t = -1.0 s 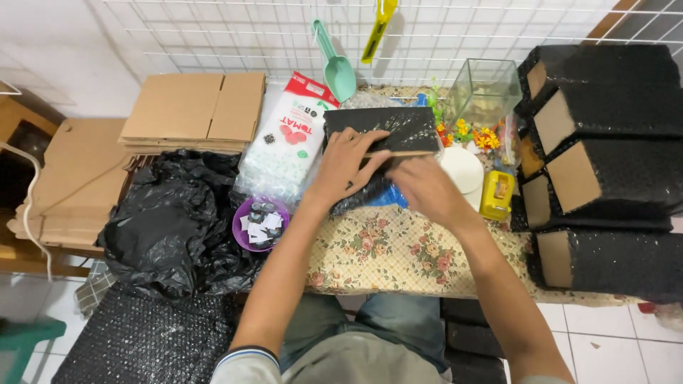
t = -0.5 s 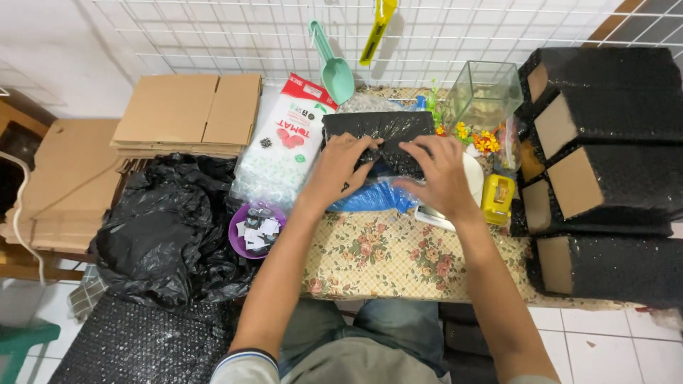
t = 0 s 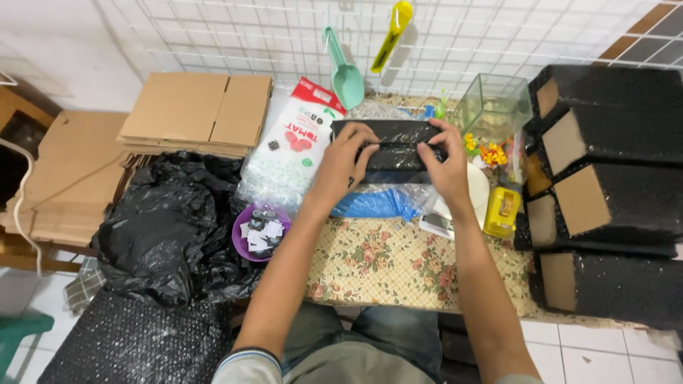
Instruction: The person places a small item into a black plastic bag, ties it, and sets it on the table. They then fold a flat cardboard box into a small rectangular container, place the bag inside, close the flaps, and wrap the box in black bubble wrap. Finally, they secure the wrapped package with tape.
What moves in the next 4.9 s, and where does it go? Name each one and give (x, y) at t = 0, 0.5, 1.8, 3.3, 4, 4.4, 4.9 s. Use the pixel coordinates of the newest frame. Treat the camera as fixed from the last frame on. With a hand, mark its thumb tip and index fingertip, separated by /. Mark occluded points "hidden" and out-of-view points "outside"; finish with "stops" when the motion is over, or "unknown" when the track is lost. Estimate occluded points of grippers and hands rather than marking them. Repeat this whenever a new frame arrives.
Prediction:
left hand: (378, 146)/(378, 143) (378, 150)/(360, 145) (349, 139)/(364, 133) (369, 167)/(370, 130) (354, 120)/(341, 130) (359, 150)/(336, 151) (346, 132)/(318, 130)
right hand: (420, 145)/(430, 147) (422, 141)/(432, 144) (394, 174)/(407, 141) (405, 183)/(427, 137) (420, 167)/(446, 114) (418, 122)/(424, 148) (420, 133)/(447, 119)

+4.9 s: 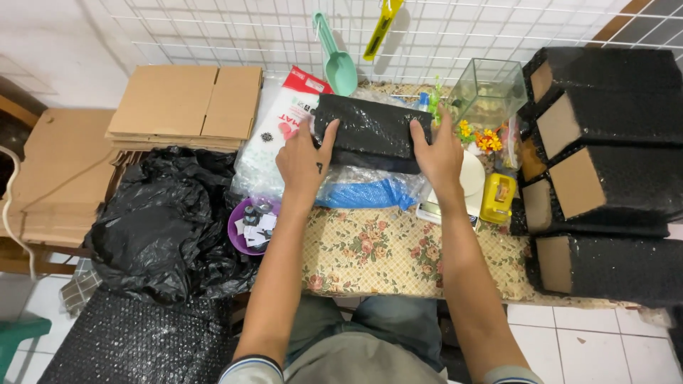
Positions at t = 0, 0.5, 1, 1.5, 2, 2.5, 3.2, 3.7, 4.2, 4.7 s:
strip of clear tape: hidden hidden hidden hidden hidden hidden (501, 218) (505, 207) (405, 141) (372, 139)
left hand: (339, 123)/(310, 122) (371, 147)/(377, 136) (487, 202)/(498, 193) (510, 198)/(511, 188) (524, 196)/(526, 185) (513, 201)/(521, 193) (509, 202)/(514, 193) (516, 195)/(531, 180) (398, 140)/(396, 110) (366, 144)/(348, 115)
right hand: (413, 122)/(441, 107) (460, 146)/(460, 139) (518, 215)/(521, 210) (503, 207)/(505, 210) (512, 213)/(513, 211) (509, 219)/(523, 212) (502, 218)/(517, 217) (508, 217)/(521, 213) (424, 143)/(433, 129) (382, 148)/(388, 137)

